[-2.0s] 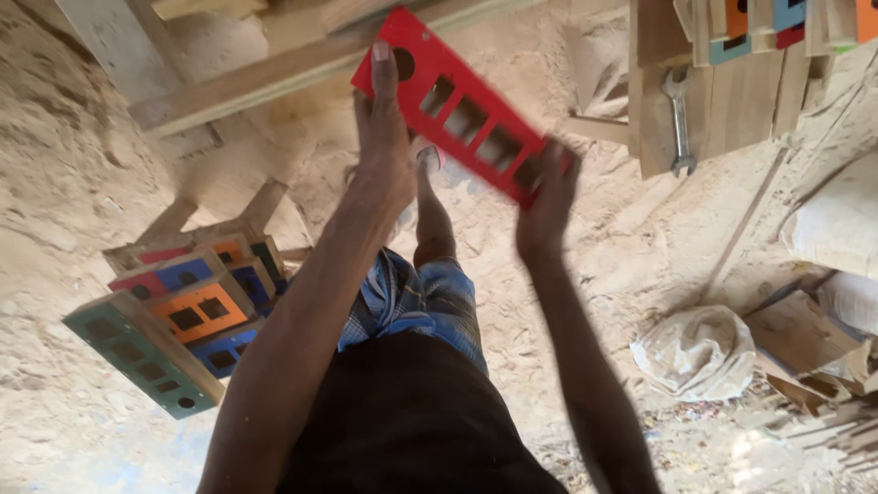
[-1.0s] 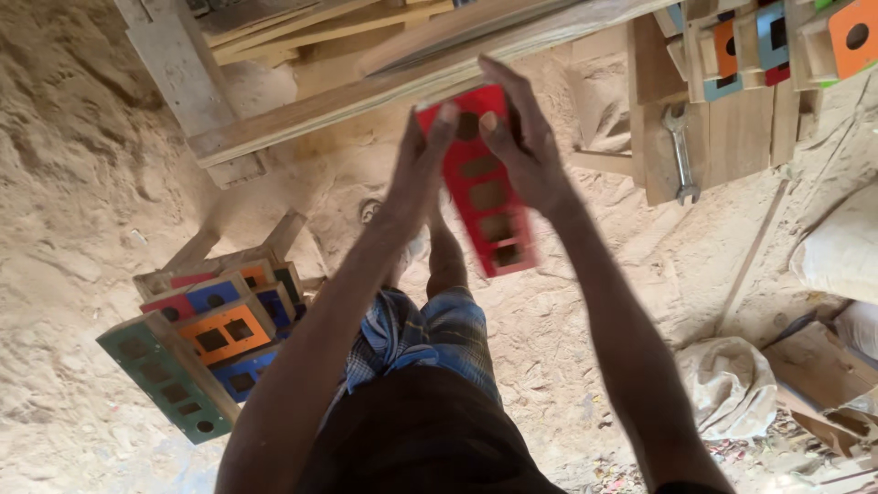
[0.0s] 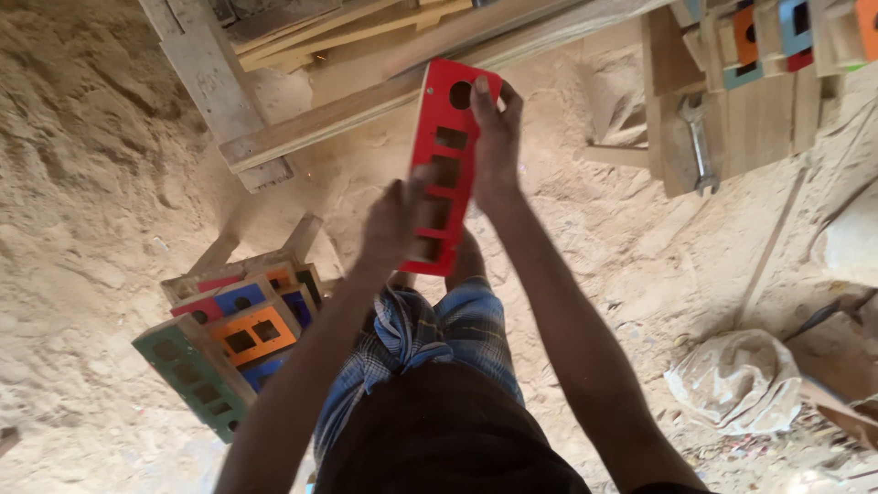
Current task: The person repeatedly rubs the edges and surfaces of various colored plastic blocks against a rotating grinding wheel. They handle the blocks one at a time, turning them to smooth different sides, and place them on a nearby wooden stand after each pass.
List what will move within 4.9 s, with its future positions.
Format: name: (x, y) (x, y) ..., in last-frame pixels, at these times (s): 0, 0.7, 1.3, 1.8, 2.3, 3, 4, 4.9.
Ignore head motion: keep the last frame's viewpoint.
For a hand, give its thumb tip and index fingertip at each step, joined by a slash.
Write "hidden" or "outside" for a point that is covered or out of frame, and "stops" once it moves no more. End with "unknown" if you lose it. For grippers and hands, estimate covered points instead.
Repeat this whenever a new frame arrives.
red-faced block with cutouts: (446, 166) (646, 324) outside hidden hidden outside hidden hidden
dark green-faced block with cutouts: (192, 380) (192, 380) (192, 380) (192, 380) (200, 395) (519, 206) (511, 126) (485, 147)
left hand: (422, 172)/(413, 191) (559, 203)/(535, 139) (475, 243)/(455, 203) (295, 330)/(270, 336) (226, 344)/(160, 351) (404, 166)/(422, 148) (447, 67)/(439, 77) (458, 138)/(438, 159)
right hand: (485, 82)/(493, 81) (541, 240)/(608, 179) outside (781, 23)/outside (574, 245)/(571, 227) (617, 233)/(605, 215) (584, 192)/(570, 182) (526, 92)/(537, 53)

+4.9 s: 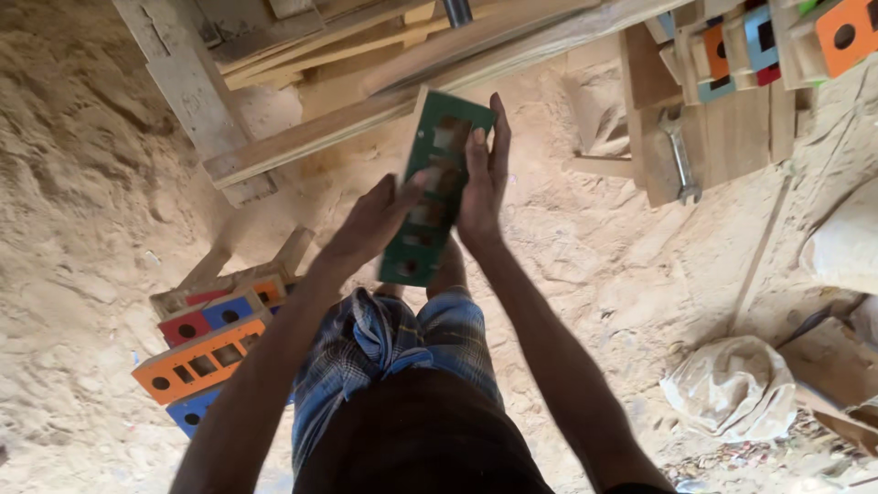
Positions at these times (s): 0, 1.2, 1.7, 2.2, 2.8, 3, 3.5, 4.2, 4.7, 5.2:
dark green-faced block with cutouts: (436, 188) (473, 199) (499, 258) (477, 179) (459, 171) (470, 159) (506, 150) (393, 165) (441, 192) (518, 280)
left hand: (417, 177)/(402, 193) (453, 161)/(425, 120) (489, 234)/(470, 168) (402, 137)/(410, 128) (407, 107)/(409, 116) (408, 108)/(416, 118) (440, 127)/(439, 121) (376, 153)/(362, 146) (428, 191)/(426, 206) (493, 227)/(457, 162)
right hand: (477, 137)/(490, 101) (495, 120)/(509, 119) (529, 220)/(534, 149) (547, 226)/(557, 204) (531, 230)/(519, 213) (560, 203)/(550, 184) (550, 130)/(580, 93) (465, 131)/(471, 141) (457, 113)/(458, 118) (502, 239)/(550, 180)

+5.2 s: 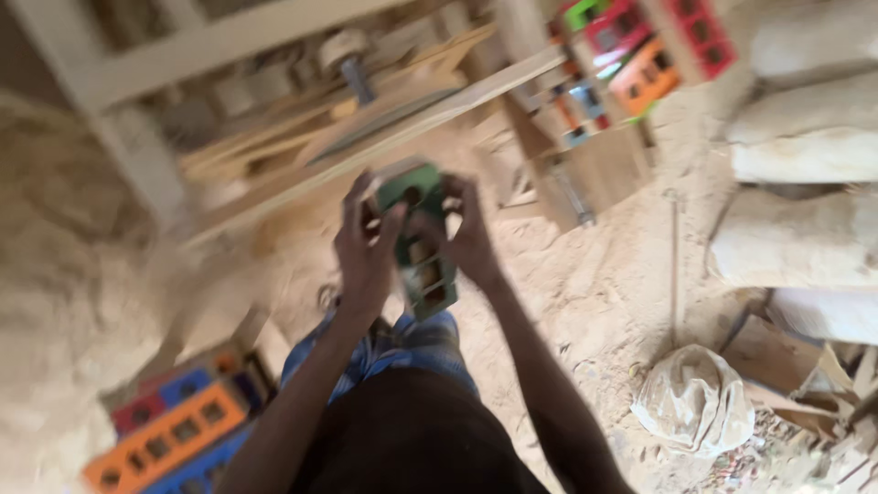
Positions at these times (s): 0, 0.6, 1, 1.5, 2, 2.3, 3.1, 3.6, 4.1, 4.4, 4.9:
dark green-faced block with cutouts: (418, 240) (651, 78) (637, 65) stops
orange-faced block with cutouts: (167, 439) (167, 439) (167, 439) (155, 465) (135, 339) (357, 237) (414, 171) (413, 185) (412, 182) (376, 208) (339, 198)
left hand: (399, 213)/(368, 176) (433, 264)/(405, 233) (314, 413)/(290, 415) (220, 436)/(194, 401) (192, 338)/(114, 318) (309, 220)/(301, 214) (351, 161)/(358, 171) (354, 168)/(360, 182) (368, 178)/(376, 176) (362, 202)/(362, 222) (327, 197)/(315, 227)
right hand: (414, 230)/(440, 183) (627, 140)/(666, 84) (580, 152)/(582, 142) (467, 288)/(461, 269) (392, 334)/(396, 284) (441, 273)/(458, 239) (480, 193)/(474, 188) (485, 204)/(483, 201) (445, 162)/(452, 144) (396, 165)/(401, 142) (390, 165)/(395, 162)

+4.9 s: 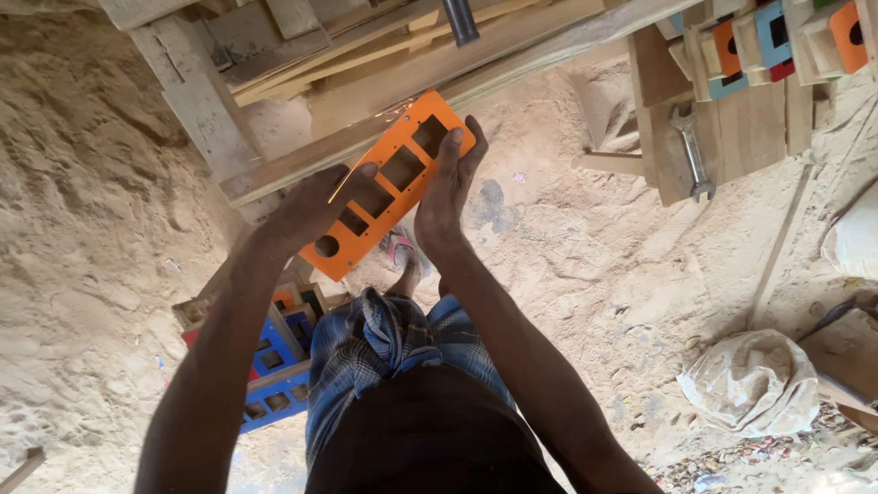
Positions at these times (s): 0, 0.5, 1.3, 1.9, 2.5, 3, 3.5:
orange-faced block with cutouts: (387, 185) (454, 207) (527, 201) (494, 167) (500, 160) (492, 219) (398, 196)
left hand: (371, 170)/(354, 196) (449, 186)/(426, 171) (402, 207)/(360, 175) (410, 133)/(419, 133) (416, 135)/(432, 125) (450, 158)/(456, 144) (368, 184)/(350, 216)
right hand: (460, 136)/(464, 120) (475, 113)/(496, 114) (610, 201)/(616, 166) (575, 187)/(561, 179) (588, 166)/(593, 155) (503, 167)/(511, 112) (470, 142)/(475, 126)

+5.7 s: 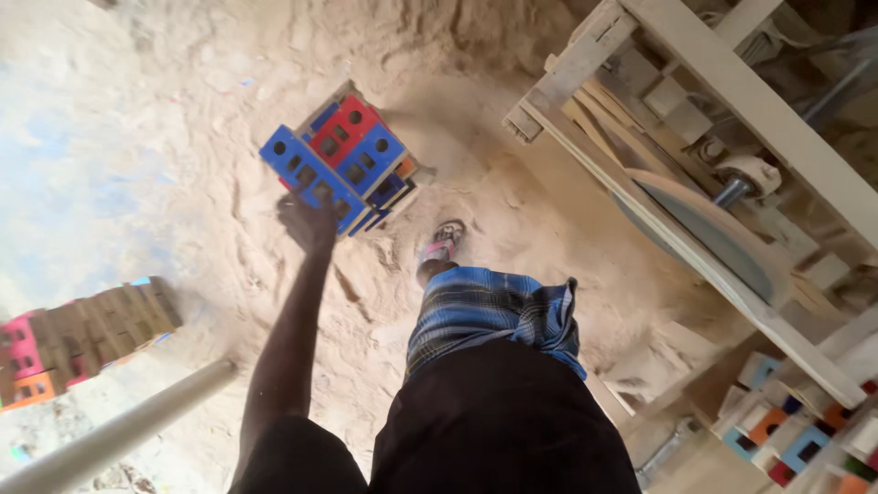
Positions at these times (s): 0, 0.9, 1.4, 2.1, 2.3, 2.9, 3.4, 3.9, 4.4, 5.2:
blue-faced block with cutouts: (311, 180) (321, 169) (541, 137) (658, 266) (655, 260) (657, 271) (698, 275) (631, 224) (614, 225) (678, 288)
left hand: (329, 194)/(300, 189) (310, 135)/(279, 125) (506, 105)/(492, 79) (687, 203)/(660, 203) (687, 197)/(653, 197) (689, 206)/(657, 208) (679, 215)/(659, 217) (611, 199)/(584, 202) (539, 232)/(580, 209) (701, 286)/(726, 264)
right hand: (847, 428)/(873, 436) (578, 323)/(587, 318) (559, 229)/(596, 206) (651, 341)/(639, 330) (658, 334)/(642, 324) (660, 345)/(650, 339) (759, 312)/(774, 322) (702, 249)/(691, 250) (706, 234)/(687, 243) (704, 289)/(738, 263)

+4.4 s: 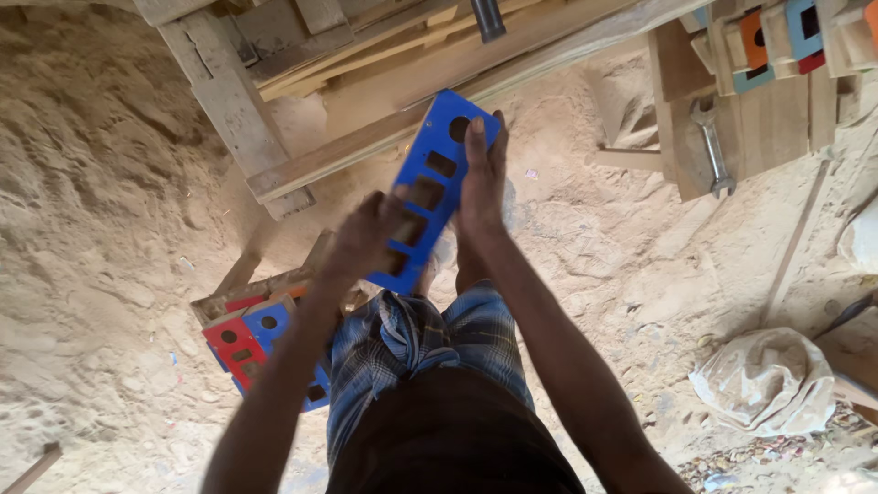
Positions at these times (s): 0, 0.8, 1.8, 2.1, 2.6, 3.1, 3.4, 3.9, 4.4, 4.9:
blue-faced block with cutouts: (431, 192) (499, 257) (497, 172) (498, 181) (512, 161) (434, 188) (414, 183) (502, 226) (587, 312) outside
left hand: (406, 255)/(403, 199) (516, 228)/(513, 166) (435, 123)/(432, 123) (436, 125)/(438, 122) (447, 127)/(446, 113) (395, 191)/(381, 213) (377, 184)/(358, 215) (485, 214)/(463, 184) (626, 263)/(602, 187) (495, 242)/(467, 200)
right hand: (483, 123)/(498, 111) (524, 219)/(519, 153) (583, 191)/(568, 186) (581, 210)/(573, 199) (570, 131)/(594, 91) (496, 139)/(511, 114) (483, 138)/(497, 124) (518, 144)/(530, 134) (606, 293)/(636, 231) outside

